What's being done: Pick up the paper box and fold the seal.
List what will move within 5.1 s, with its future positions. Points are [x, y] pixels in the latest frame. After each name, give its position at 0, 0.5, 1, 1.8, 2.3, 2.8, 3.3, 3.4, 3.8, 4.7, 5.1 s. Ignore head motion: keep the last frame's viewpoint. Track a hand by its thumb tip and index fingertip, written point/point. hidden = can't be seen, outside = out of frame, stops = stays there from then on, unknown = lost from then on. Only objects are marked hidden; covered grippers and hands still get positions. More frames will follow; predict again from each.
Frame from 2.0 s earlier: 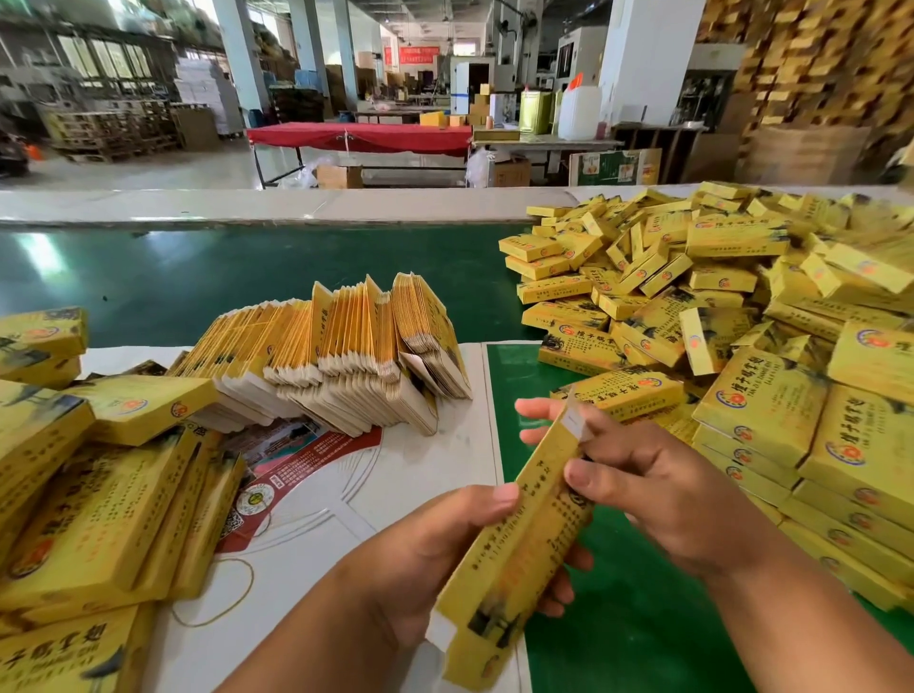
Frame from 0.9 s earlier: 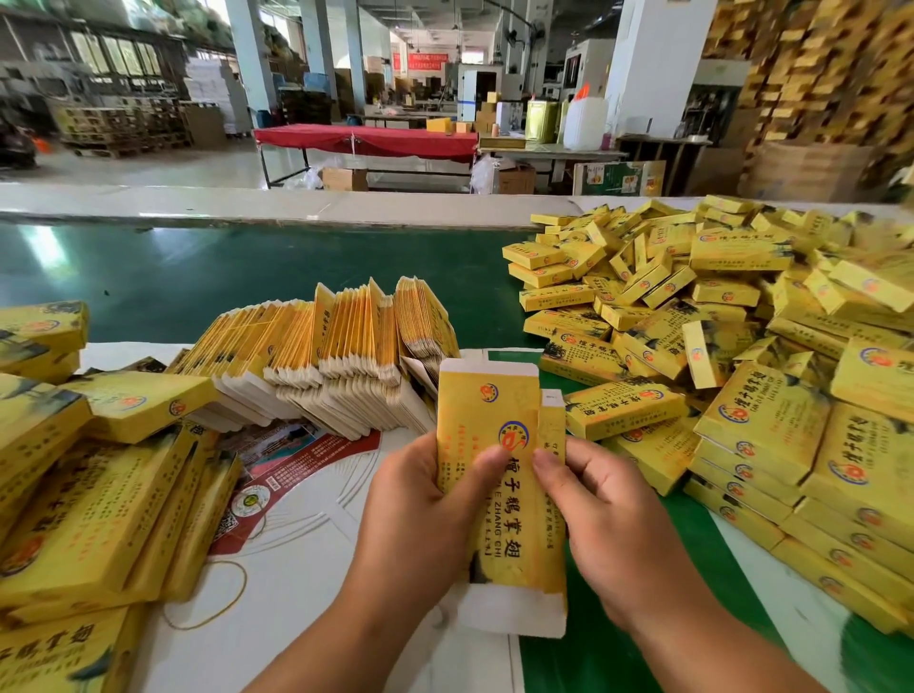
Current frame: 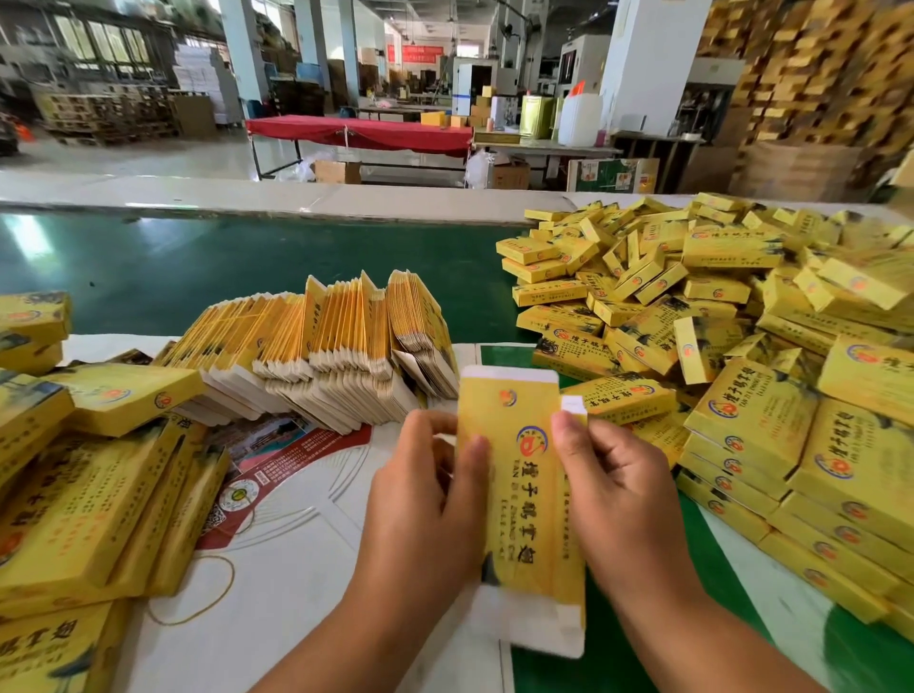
yellow printed paper box: [523, 507] [482, 513] [499, 540] [530, 566] [499, 551] [505, 557] [478, 577] [476, 570] [490, 538] [496, 558] [495, 478]
left hand: [488, 430]/[483, 433] [502, 517]/[539, 461] [513, 537]/[558, 488] [518, 471]/[493, 492] [495, 465]/[490, 425] [495, 459]/[481, 463] [480, 443]/[476, 460] [471, 432]/[470, 451] [484, 475]/[491, 417] [482, 449]/[490, 433] [562, 536]/[488, 413]
right hand: [562, 418]/[534, 457] [548, 429]/[545, 393] [552, 452]/[569, 493] [543, 437]/[568, 494] [519, 465]/[510, 421] [523, 470]/[504, 445] [523, 446]/[500, 474] [508, 469]/[494, 476] [537, 455]/[511, 416] [519, 462]/[499, 446] [530, 442]/[516, 417]

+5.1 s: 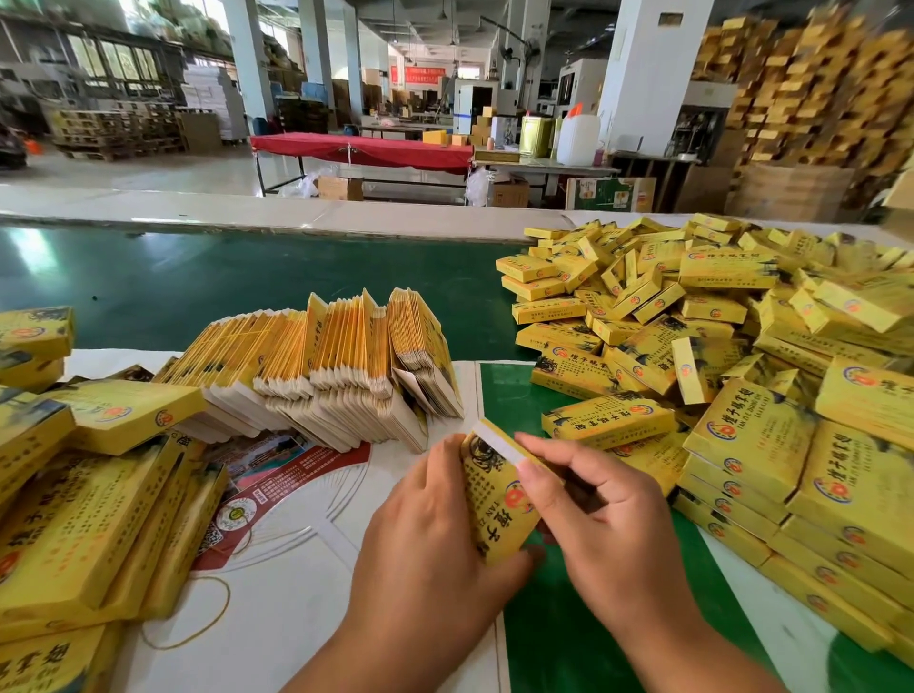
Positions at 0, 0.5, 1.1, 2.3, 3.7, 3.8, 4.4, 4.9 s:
left hand: [563, 561]/[488, 434] [542, 562]/[504, 438] [550, 560]/[486, 408] [494, 492]/[450, 412] [465, 456]/[467, 444] [469, 455]/[465, 448] [475, 460]/[464, 446] [528, 534]/[482, 431]
right hand: [530, 465]/[516, 438] [562, 447]/[543, 442] [520, 468]/[509, 443] [526, 480]/[521, 437] [529, 474]/[517, 441] [531, 475]/[519, 448] [527, 469]/[523, 457] [518, 458]/[513, 454]

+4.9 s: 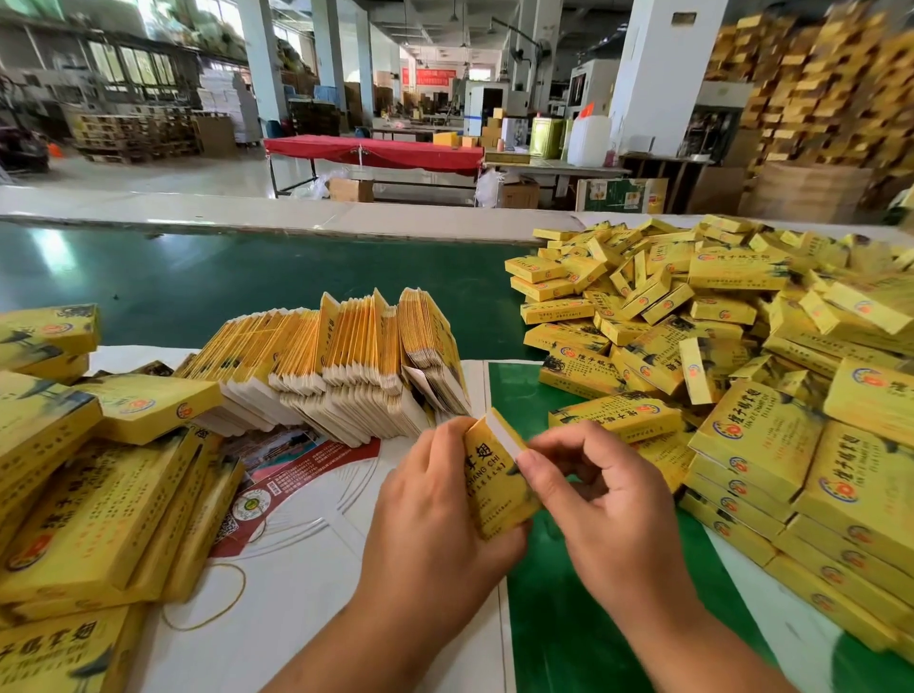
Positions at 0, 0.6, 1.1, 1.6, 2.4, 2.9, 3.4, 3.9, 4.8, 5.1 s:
yellow printed paper box: [497, 479] [503, 481] [522, 507] [544, 492] [908, 398] [856, 396] stops
yellow printed paper box: hidden hidden hidden hidden hidden hidden hidden [469, 407] [439, 352] [394, 448]
left hand: [533, 528]/[489, 428] [537, 526]/[493, 421] [496, 454]/[511, 427] [520, 508]/[524, 471] [539, 556]/[548, 519] [511, 511]/[514, 515] [462, 453]/[455, 477] [460, 450]/[453, 476] [392, 389]/[462, 409] [353, 388]/[449, 390]
right hand: [524, 453]/[519, 449] [536, 451]/[521, 437] [543, 455]/[535, 433] [575, 451]/[576, 441] outside [840, 378]/[875, 388] [462, 414]/[471, 343] [459, 405]/[447, 388] [518, 403]/[529, 391] [439, 555]/[447, 510]

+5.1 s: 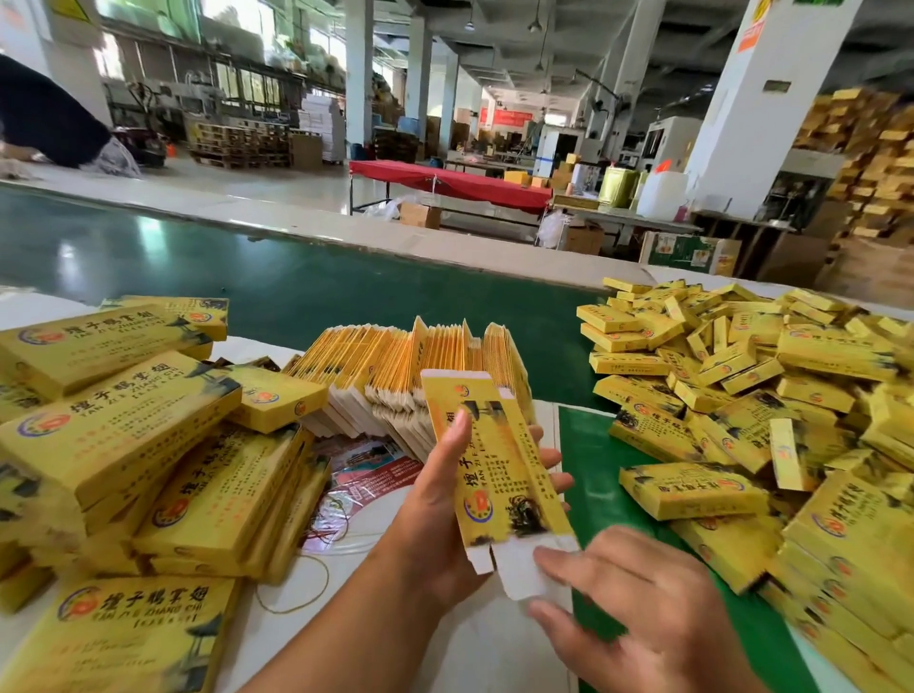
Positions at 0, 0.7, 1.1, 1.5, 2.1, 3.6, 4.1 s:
yellow printed paper box: [497, 479] [580, 518] [585, 524] [597, 533] [595, 520] [604, 566] [613, 553]
left hand: [479, 418]/[545, 431] [622, 600]/[563, 458] [606, 591]/[560, 469] [623, 614]/[572, 479] [652, 549]/[629, 512] [581, 488]/[601, 507] [614, 512]/[585, 500]
right hand: [534, 592]/[539, 549] [620, 518]/[610, 483] [607, 543]/[622, 552] [591, 589]/[591, 575] [630, 537]/[636, 442] [644, 491]/[627, 538] [665, 488]/[657, 537]

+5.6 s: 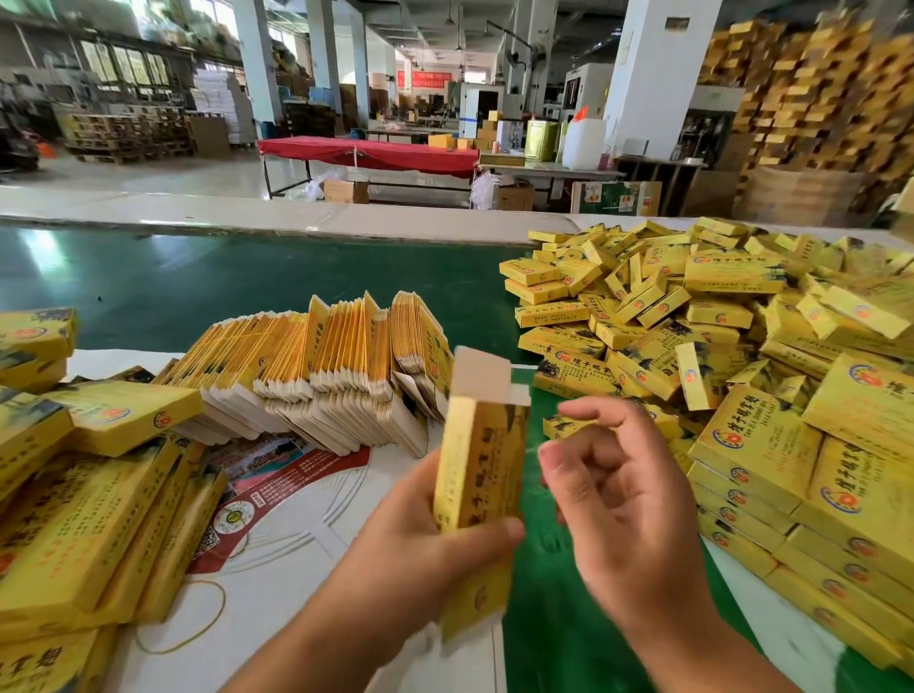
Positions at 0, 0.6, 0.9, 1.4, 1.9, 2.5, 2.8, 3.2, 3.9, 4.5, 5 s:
yellow printed paper box: [481, 493] [484, 531] [495, 540] [512, 473] [513, 521] [540, 563] [531, 584] [509, 556] [495, 574] [483, 576] [491, 504]
left hand: [529, 543]/[504, 451] [504, 569]/[558, 516] [529, 565]/[558, 527] [504, 486]/[517, 444] [508, 499]/[501, 427] [503, 503]/[496, 459] [493, 493]/[497, 496] [472, 473]/[471, 411] [482, 449]/[480, 473] [486, 467]/[473, 431] [527, 552]/[479, 414]
right hand: [547, 451]/[551, 419] [549, 476]/[547, 420] [564, 448]/[563, 473] [528, 463]/[521, 506] [546, 463]/[559, 402] [540, 453]/[544, 464] [548, 455]/[560, 506] [531, 473]/[528, 410] [521, 483]/[513, 461] [515, 468]/[523, 492] [506, 459]/[495, 451]

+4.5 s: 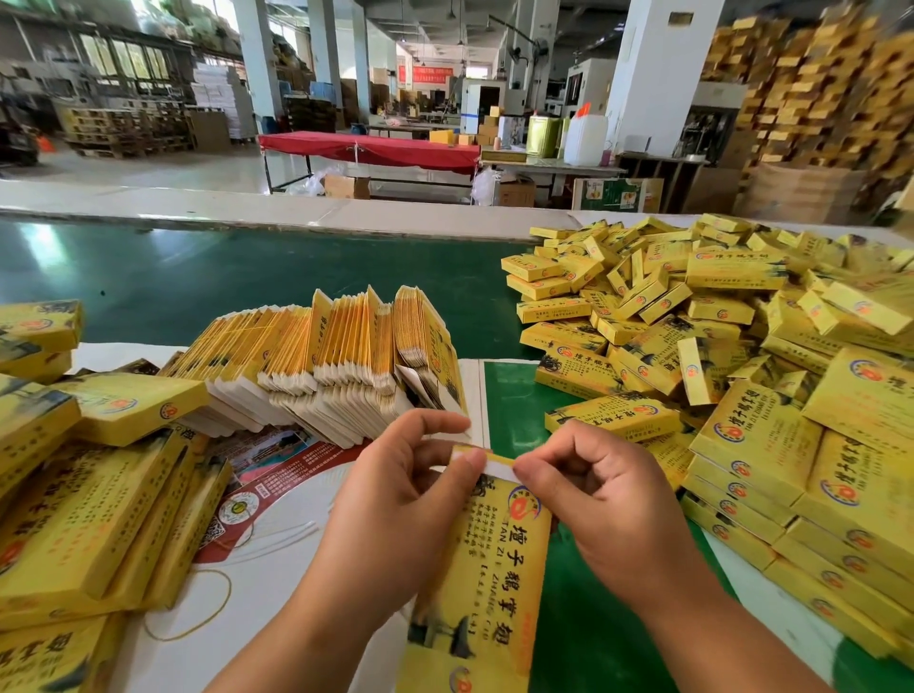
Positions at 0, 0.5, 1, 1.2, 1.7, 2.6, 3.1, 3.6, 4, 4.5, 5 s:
yellow printed paper box: [486, 564] [494, 494] [495, 493] [479, 488] [531, 487] [483, 489] [484, 507] [484, 511] [485, 513] [483, 474] [495, 486]
left hand: [489, 457]/[476, 423] [529, 541]/[482, 406] [522, 534]/[473, 397] [515, 516]/[462, 389] [532, 546]/[517, 406] [468, 456]/[450, 399] [462, 454]/[459, 452] [458, 441]/[462, 434] [460, 462]/[461, 452] [536, 500]/[475, 414] [514, 543]/[479, 429]
right hand: [517, 459]/[526, 483] [509, 450]/[498, 442] [516, 442]/[500, 435] [497, 462]/[486, 429] [569, 429]/[559, 435] [517, 465]/[551, 381] [529, 461]/[514, 442] [527, 459]/[514, 427] [525, 452]/[517, 449] [525, 448]/[531, 446] [510, 445]/[501, 442]

